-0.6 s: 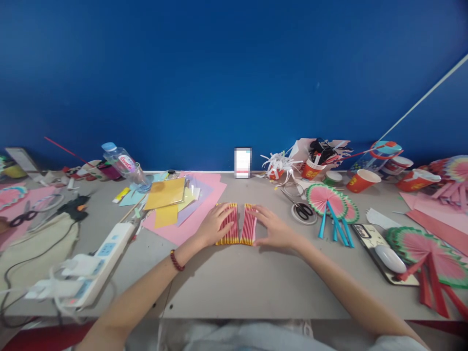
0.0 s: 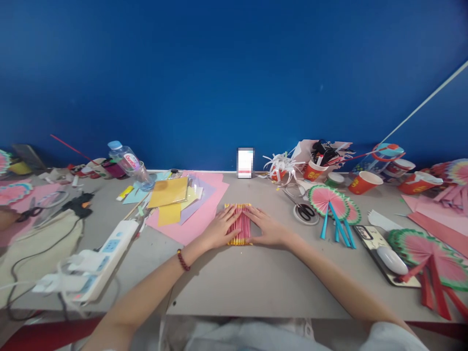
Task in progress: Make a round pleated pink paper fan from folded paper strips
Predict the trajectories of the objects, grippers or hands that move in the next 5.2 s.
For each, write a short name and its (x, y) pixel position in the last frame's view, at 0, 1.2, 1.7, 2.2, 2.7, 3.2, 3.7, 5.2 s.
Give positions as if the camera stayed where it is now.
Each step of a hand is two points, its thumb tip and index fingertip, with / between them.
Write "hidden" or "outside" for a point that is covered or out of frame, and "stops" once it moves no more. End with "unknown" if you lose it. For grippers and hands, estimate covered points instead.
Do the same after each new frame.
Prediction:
pleated pink paper strip with yellow ends: (233, 225) (243, 221) (243, 217) (245, 221) (246, 220) (246, 219) (247, 219) (243, 223)
left hand: (240, 231)/(242, 211) (250, 228)/(245, 211) (234, 226)/(248, 211) (237, 225)/(250, 216) (238, 223)/(243, 218) (236, 220)/(238, 220) (237, 218)/(238, 221) (250, 220)/(249, 217)
right hand: (247, 243)/(242, 211) (243, 240)/(246, 226) (252, 220)/(248, 214) (254, 222)/(253, 219) (255, 220)/(255, 220) (257, 217)/(257, 218) (258, 215)/(259, 219) (255, 213)/(256, 206)

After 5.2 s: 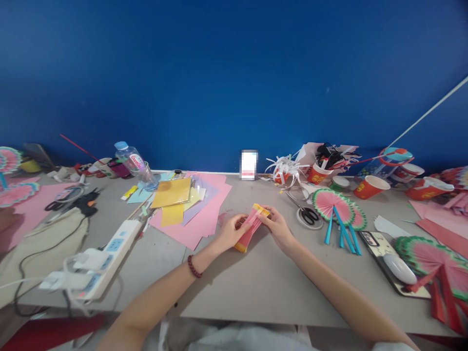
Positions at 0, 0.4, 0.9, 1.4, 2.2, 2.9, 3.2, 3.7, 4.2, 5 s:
pleated pink paper strip with yellow ends: (246, 225) (238, 224) (236, 221) (231, 218) (228, 219) stops
pleated pink paper strip with yellow ends: (251, 231) (256, 234) (263, 237) (268, 238) (266, 242) stops
white tape roll: (309, 218) (309, 218) (309, 218) (309, 218) (305, 215) (295, 207) (296, 197) (288, 195) (272, 198) (255, 200)
black-handled scissors: (306, 213) (306, 213) (306, 213) (306, 213) (306, 213) (283, 213) (283, 200) (276, 217) stops
left hand: (253, 222)/(252, 219) (245, 216)/(243, 216) (245, 219)/(244, 212) (241, 215)/(238, 210) (238, 220)/(235, 207) (237, 221)/(236, 208) (237, 221)/(235, 207) (237, 220)/(236, 208) (245, 215)/(247, 205) (261, 211)/(259, 201)
right hand: (259, 216)/(260, 209) (263, 213)/(261, 206) (262, 215)/(260, 211) (267, 213)/(270, 214) (303, 222)/(301, 222) (302, 200)/(302, 203) (299, 192)/(298, 196) (286, 203)/(284, 204) (281, 199)/(277, 196) (262, 201)/(262, 199)

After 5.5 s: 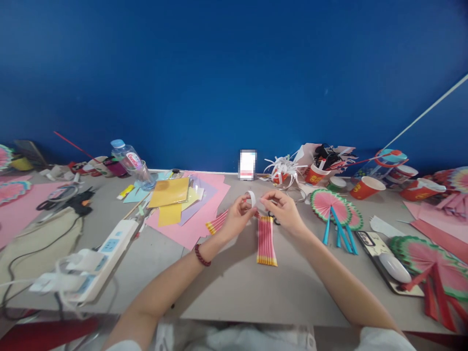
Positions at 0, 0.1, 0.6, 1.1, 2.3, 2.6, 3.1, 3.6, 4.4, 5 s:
white tape roll: (249, 203) (246, 203) (256, 211) (251, 204) (241, 251) (242, 249) (245, 256) (245, 254) (243, 244) (241, 242)
black-handled scissors: (276, 217) (276, 217) (276, 217) (276, 216) (291, 220) stops
left hand: (258, 207)/(253, 199) (257, 206)/(249, 197) (262, 210)/(260, 205) (253, 207)/(254, 193) (240, 239)/(248, 228) (236, 236)/(241, 228) (241, 243)/(247, 236) (240, 238)/(245, 235) (224, 228)/(230, 218) (221, 225)/(231, 218)
right hand: (262, 199)/(264, 201) (262, 198)/(263, 200) (265, 194)/(263, 195) (275, 210)/(285, 219) (260, 229)/(252, 221) (251, 237)/(249, 232) (250, 243)/(247, 239) (247, 242)/(238, 238) (249, 235)/(240, 232) (250, 232)/(241, 229)

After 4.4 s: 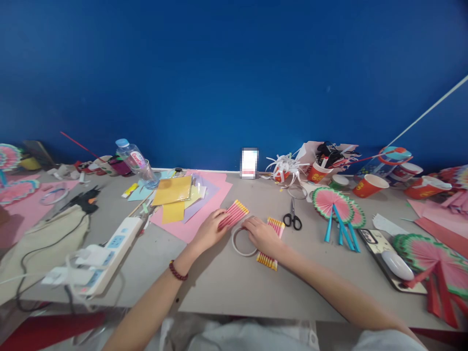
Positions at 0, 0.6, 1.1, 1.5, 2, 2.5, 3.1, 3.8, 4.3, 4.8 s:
white tape roll: (245, 241) (243, 239) (243, 239) (243, 239) (243, 239) (244, 239) (246, 238) (248, 241) (242, 223) (240, 221)
left hand: (227, 225)/(232, 215) (224, 222)/(233, 215) (223, 221)/(232, 213) (223, 221)/(232, 213) (224, 221)/(233, 214) (223, 221)/(233, 214) (224, 223)/(233, 215) (247, 226)/(250, 223) (245, 221)/(245, 215) (241, 219)/(240, 211)
right hand: (251, 232)/(242, 229) (252, 229)/(243, 227) (252, 231)/(242, 228) (251, 231)/(241, 228) (251, 231)/(241, 228) (251, 231)/(240, 228) (251, 227)/(241, 226) (261, 231)/(248, 227) (286, 210)/(286, 212) (295, 221)/(303, 224)

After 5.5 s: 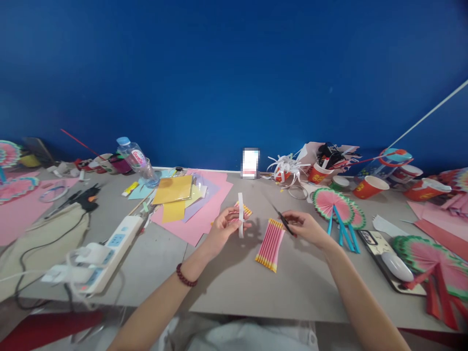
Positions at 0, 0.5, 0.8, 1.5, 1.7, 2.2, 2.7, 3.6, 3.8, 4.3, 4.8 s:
white tape roll: (241, 222) (242, 224) (244, 227) (246, 232) (246, 232) (247, 232) (254, 234) (278, 201) stops
black-handled scissors: (284, 220) (272, 228) (269, 228) (270, 230) (270, 231) (284, 220) (268, 224) (282, 202) (269, 210) (261, 220) (258, 222)
short white piece of tape: hidden hidden hidden hidden hidden (244, 203) (247, 204) (239, 210) (243, 213) (247, 227) (247, 227)
left hand: (241, 219)/(242, 212) (245, 223)/(244, 214) (247, 226)/(246, 217) (251, 230)/(249, 221) (251, 231)/(249, 221) (250, 232)/(247, 211) (248, 235)/(249, 213) (240, 221)/(239, 218) (245, 224)/(243, 222) (254, 234)/(251, 226) (248, 226)/(245, 225)
right hand: (284, 225)/(277, 221) (279, 235)/(272, 230) (279, 235)/(272, 231) (279, 236)/(273, 235) (280, 236)/(275, 237) (280, 227)/(278, 223) (263, 235)/(265, 226) (281, 207)/(283, 201) (261, 217)/(268, 211) (252, 225)/(259, 220) (248, 230)/(255, 224)

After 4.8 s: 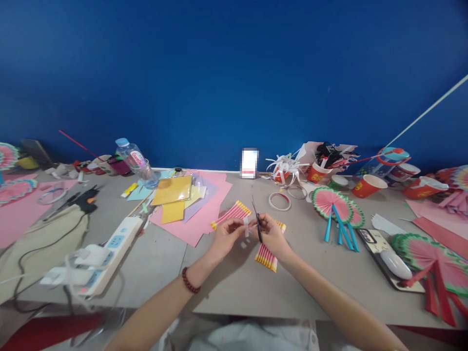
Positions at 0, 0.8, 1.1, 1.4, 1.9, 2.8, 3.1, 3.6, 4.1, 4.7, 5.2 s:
black-handled scissors: (257, 222) (254, 228) (252, 234) stops
short white piece of tape: (247, 227) (239, 202) (239, 206) (239, 207) (240, 207) (238, 207) (238, 207) (237, 207) (233, 204) stops
left hand: (247, 226)/(244, 225) (241, 207)/(237, 200) (239, 210)/(233, 196) (239, 212)/(230, 196) (240, 212)/(231, 198) (238, 212)/(230, 199) (239, 212)/(230, 199) (238, 212)/(230, 199) (233, 208)/(224, 197) stops
right hand: (248, 230)/(255, 224) (247, 235)/(251, 235) (244, 239)/(248, 239) (243, 238)/(247, 239) (242, 239)/(247, 239) (243, 238)/(247, 241) (243, 238)/(248, 241) (245, 236)/(248, 241) (244, 239)/(247, 243) (244, 236)/(250, 243) (244, 236)/(252, 243)

